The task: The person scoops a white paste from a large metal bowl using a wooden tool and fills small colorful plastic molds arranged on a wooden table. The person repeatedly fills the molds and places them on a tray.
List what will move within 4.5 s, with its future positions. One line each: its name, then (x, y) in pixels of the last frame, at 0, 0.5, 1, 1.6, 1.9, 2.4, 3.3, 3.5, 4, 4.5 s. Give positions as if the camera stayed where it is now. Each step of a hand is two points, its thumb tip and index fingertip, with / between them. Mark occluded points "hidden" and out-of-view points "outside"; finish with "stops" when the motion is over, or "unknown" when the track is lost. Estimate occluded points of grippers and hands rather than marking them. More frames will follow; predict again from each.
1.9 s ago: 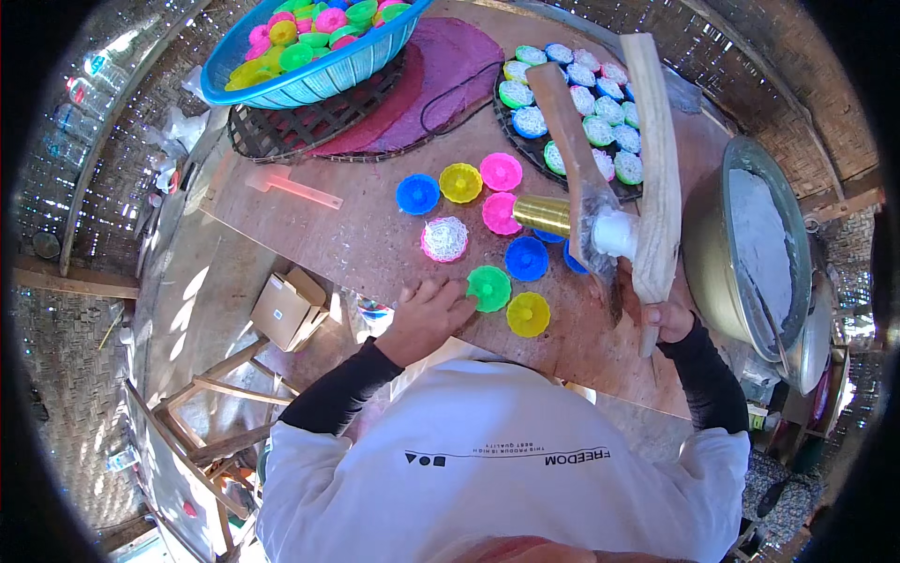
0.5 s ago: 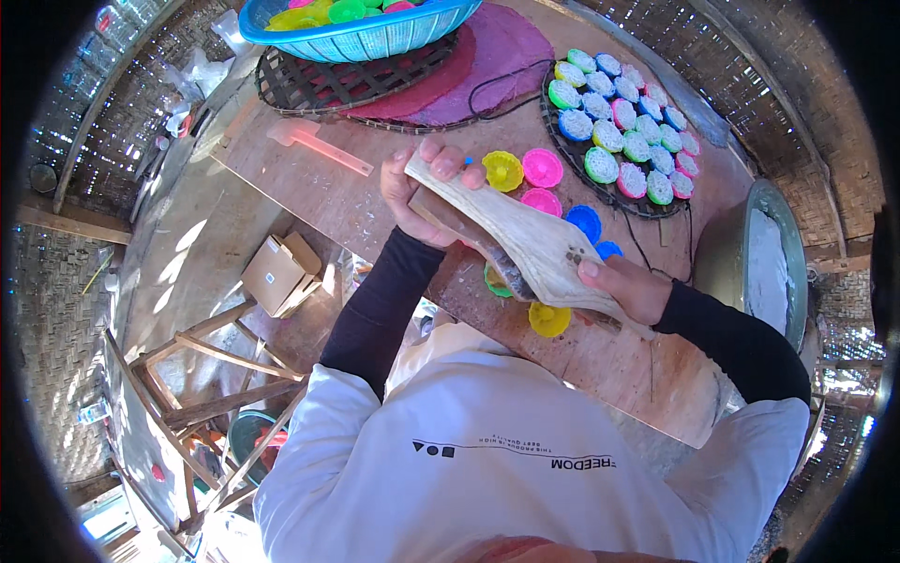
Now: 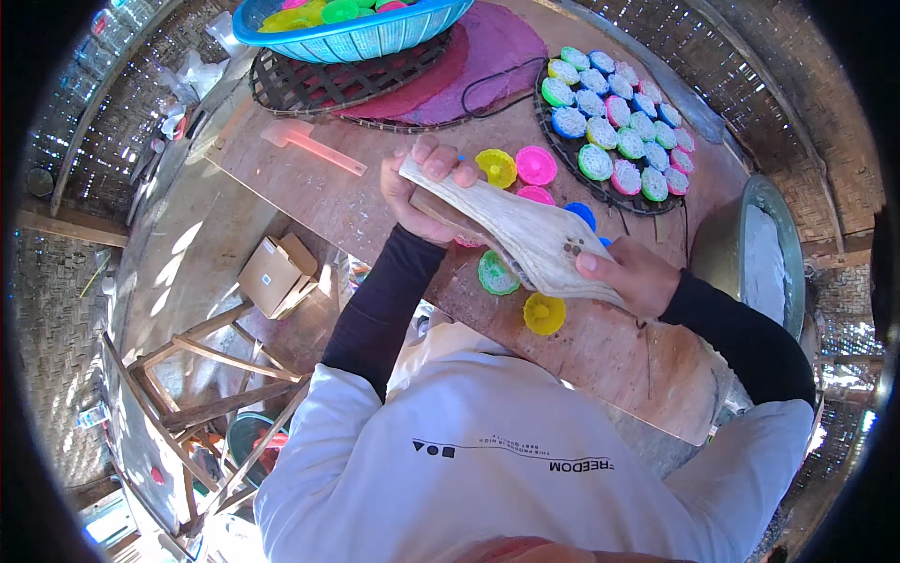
pale wooden press handle with white plunger: (532, 239) (527, 242) (528, 246) (570, 231) (579, 207) (588, 197) (753, 283) (790, 398) (758, 171) (680, 92)
brown wooden press handle with brass barrel: (495, 253) (487, 257) (493, 259) (531, 249) (542, 213) (550, 206) (578, 285) (574, 268) (690, 231) (592, 198)
wooden-handled metal spatula: (765, 355) (765, 355) (765, 355) (765, 355) (765, 355) (765, 355) (765, 355) (765, 355) (765, 355) (789, 288)
left hand: (391, 154)/(408, 165) (389, 157)/(410, 164) (396, 162)/(414, 161) (508, 235)/(517, 219) (499, 259)/(502, 225) (489, 307)/(481, 245) (562, 278)/(597, 249) (565, 316)/(599, 267) (729, 206)/(730, 136) (639, 63)/(626, 38)
right hand: (580, 260)/(581, 291) (572, 260)/(576, 291) (571, 270)/(569, 283) (607, 273)/(596, 291) (611, 243)/(594, 262) (620, 234)/(594, 259) (734, 257)/(775, 223) (820, 375)/(832, 366) (759, 284)/(772, 282) (782, 297)/(779, 295)

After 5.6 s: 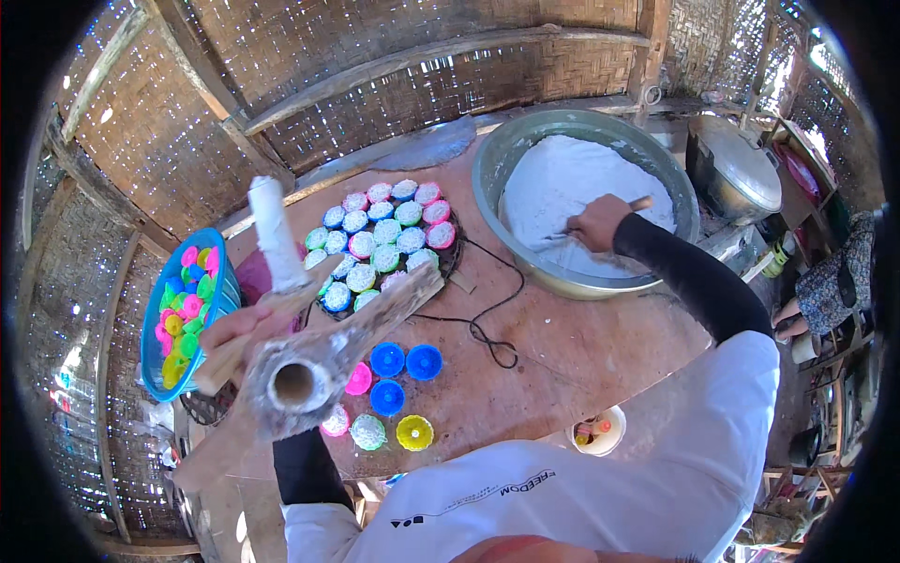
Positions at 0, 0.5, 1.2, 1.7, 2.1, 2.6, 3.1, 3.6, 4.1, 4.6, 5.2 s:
pale wooden press handle with white plunger: (288, 289) (341, 214) (295, 222) (260, 249) (313, 315) (447, 340) (376, 389) (400, 400) (372, 385) (389, 407) (396, 415)
brown wooden press handle with brass barrel: (295, 383) (392, 245) (367, 269) (318, 276) (190, 312) (276, 331) (345, 404) (399, 421) (363, 422) (383, 435) (392, 440)
wooden-handled metal spatula: (591, 225) (543, 246) (442, 299) (449, 311) (618, 238) (630, 245) stops
left hand: (282, 328)/(249, 319) (399, 250)/(380, 219) (353, 256)/(327, 236) (277, 280)/(293, 250) (217, 317)/(209, 292) (312, 331)/(303, 307) (375, 428)/(351, 395) (428, 436)/(403, 398) (220, 372)/(258, 301) (276, 394)/(289, 381) (295, 389)/(304, 388)
right hand: (583, 235)/(580, 230) (576, 251)/(560, 279) (468, 333)/(463, 314) (468, 348)/(465, 334) (602, 240)/(602, 227) (467, 306)/(405, 316) (388, 458)/(362, 319) (409, 463)/(399, 359) (455, 392)/(454, 406) (445, 397)/(467, 423) (440, 412)/(491, 436)

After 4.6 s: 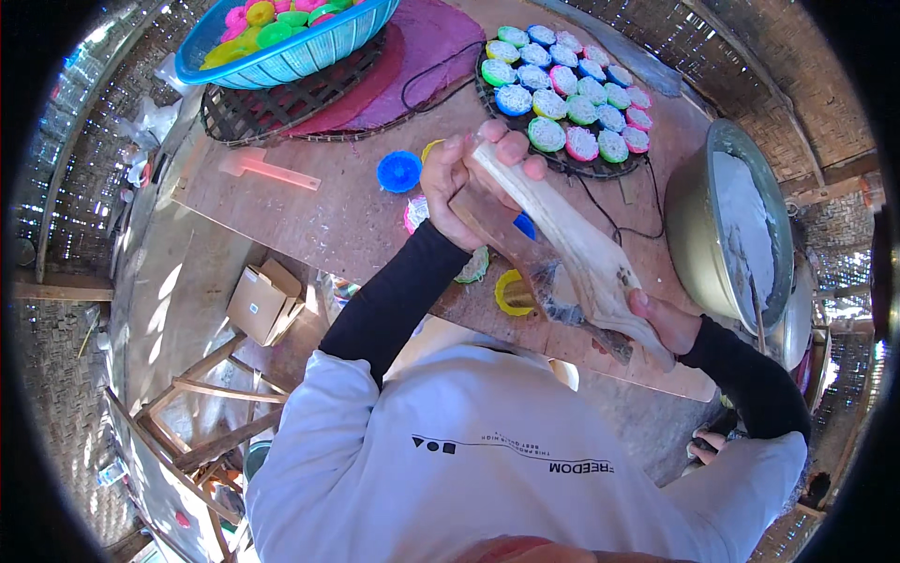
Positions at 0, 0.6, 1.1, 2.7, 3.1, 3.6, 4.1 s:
pale wooden press handle with white plunger: (588, 260) (575, 272) (556, 265) (635, 268) (628, 254) (573, 241) (369, 143)
brown wooden press handle with brass barrel: (548, 284) (543, 295) (526, 284) (592, 279) (588, 260) (527, 259) (363, 204)
left hand: (440, 141)/(482, 138) (447, 153)/(468, 161) (436, 137)/(454, 151) (549, 258)/(557, 256) (520, 282)/(524, 276) (529, 276)/(536, 221) (404, 192)/(389, 165)
right hand: (630, 289)/(594, 322) (618, 301)/(610, 350) (596, 306)/(604, 336) (678, 327)/(628, 328) (653, 304)/(616, 315) (636, 290)/(584, 294) (542, 286)/(523, 258)

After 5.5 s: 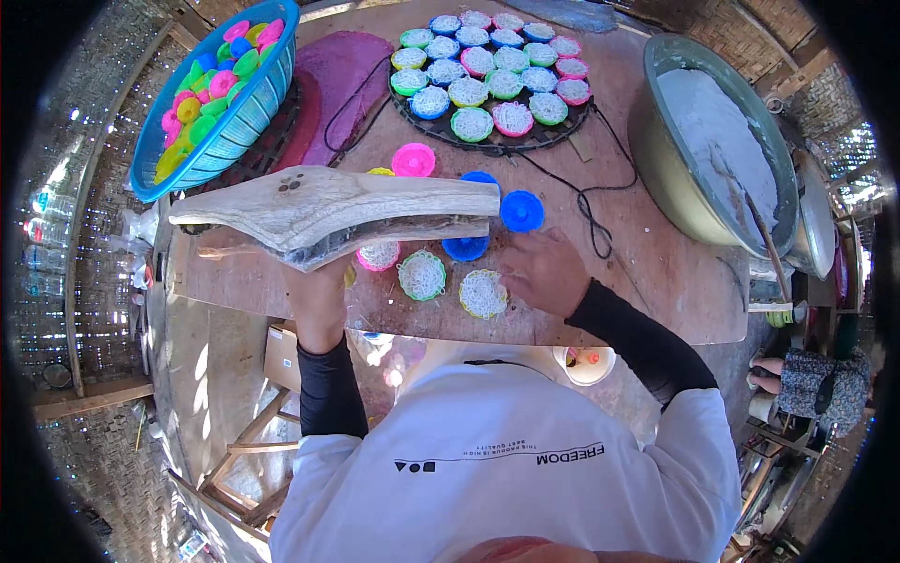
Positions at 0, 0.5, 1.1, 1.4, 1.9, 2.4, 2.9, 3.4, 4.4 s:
pale wooden press handle with white plunger: (309, 204) (309, 200) (297, 207) (297, 199) (300, 196) (290, 204) (348, 204) (492, 170) (507, 258)
brown wooden press handle with brass barrel: (321, 251) (318, 247) (307, 253) (306, 246) (308, 241) (302, 248) (347, 261) (449, 212) (473, 279)
left hand: (354, 239)/(326, 209) (354, 236)/(326, 204) (345, 242)/(317, 213) (344, 237)/(316, 208) (346, 235)/(319, 204) (336, 240)/(308, 211) (384, 246)/(355, 209) (258, 107)/(330, 55) (337, 165)/(363, 193)
right hand: (510, 282)/(504, 268) (515, 285)/(513, 278) (524, 296)/(522, 284) (512, 319)/(514, 310) (510, 301)/(510, 294) (507, 290)/(508, 282) (539, 252)/(527, 235) (573, 214)/(556, 255) (563, 287)/(596, 318)

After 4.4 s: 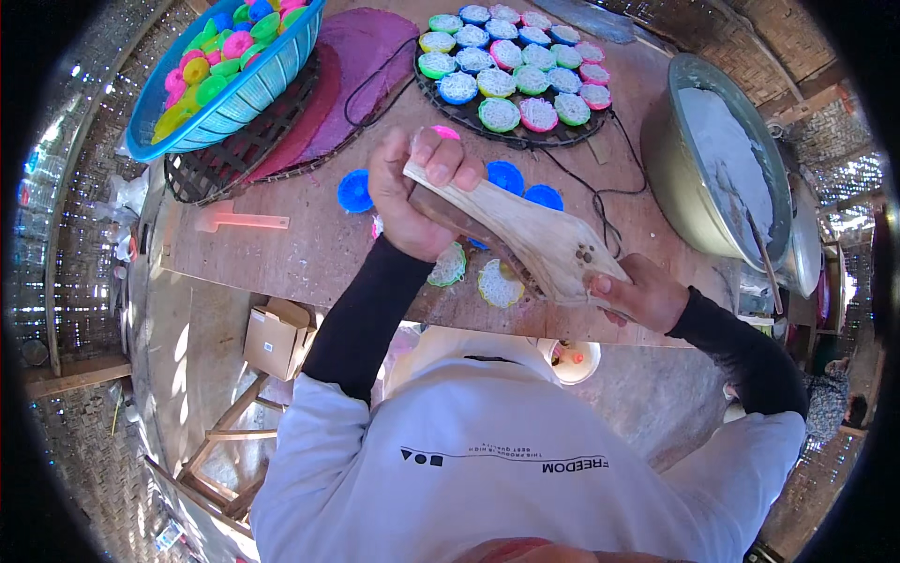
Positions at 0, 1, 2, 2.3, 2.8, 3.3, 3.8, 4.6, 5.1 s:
pale wooden press handle with white plunger: (548, 246) (589, 213) (504, 191) (500, 197) (507, 186) (505, 185) (523, 190) (503, 155) (623, 184)
brown wooden press handle with brass barrel: (513, 265) (549, 229) (478, 216) (475, 221) (459, 197) (458, 197) (480, 202) (438, 171) (507, 214)
left hand: (380, 132)/(409, 165) (495, 314)/(490, 257) (353, 112)/(358, 141) (354, 121)/(358, 150) (364, 116)/(364, 145) (344, 109)/(366, 121) (469, 211)/(476, 207) (516, 199)/(501, 137) (501, 193)/(527, 123)
right hand: (594, 280)/(614, 312) (627, 263)/(616, 287) (551, 194)/(571, 245) (544, 198)/(572, 252) (550, 198)/(593, 236) (550, 198)/(582, 236) (573, 212)/(581, 243) (573, 191)/(558, 198) (636, 67)/(624, 17)

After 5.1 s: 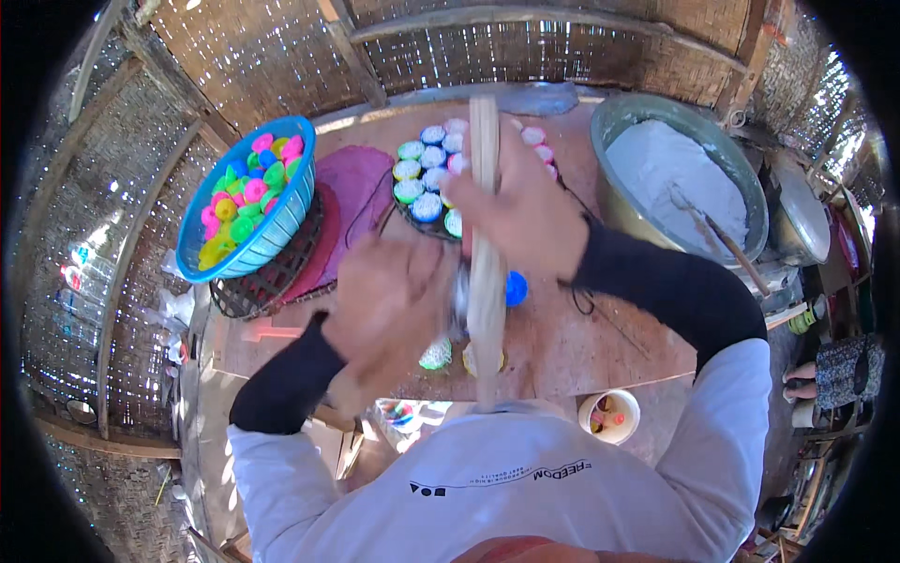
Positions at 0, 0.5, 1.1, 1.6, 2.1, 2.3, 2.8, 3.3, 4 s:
pale wooden press handle with white plunger: (485, 260) (685, 246) (641, 203) (465, 242) (473, 253) (477, 257) (477, 259) (481, 261) (461, 258)
brown wooden press handle with brass barrel: (443, 303) (433, 344) (468, 328) (356, 275) (368, 285) (372, 283) (371, 282) (371, 281) (351, 291)
left hand: (439, 289)/(439, 237) (453, 346)/(455, 319) (489, 315)/(492, 275) (376, 267)/(376, 250) (395, 275)/(393, 266) (400, 277)/(395, 267) (389, 274)/(393, 265) (410, 281)/(392, 263) (365, 270)/(361, 253)
right hand: (455, 183)/(459, 140) (777, 176)/(789, 163) (712, 172)/(714, 182) (544, 286)/(543, 298) (571, 263)/(539, 237) (577, 255)/(550, 226) (582, 250)/(574, 233) (571, 258)/(544, 246) (641, 205)/(649, 158)

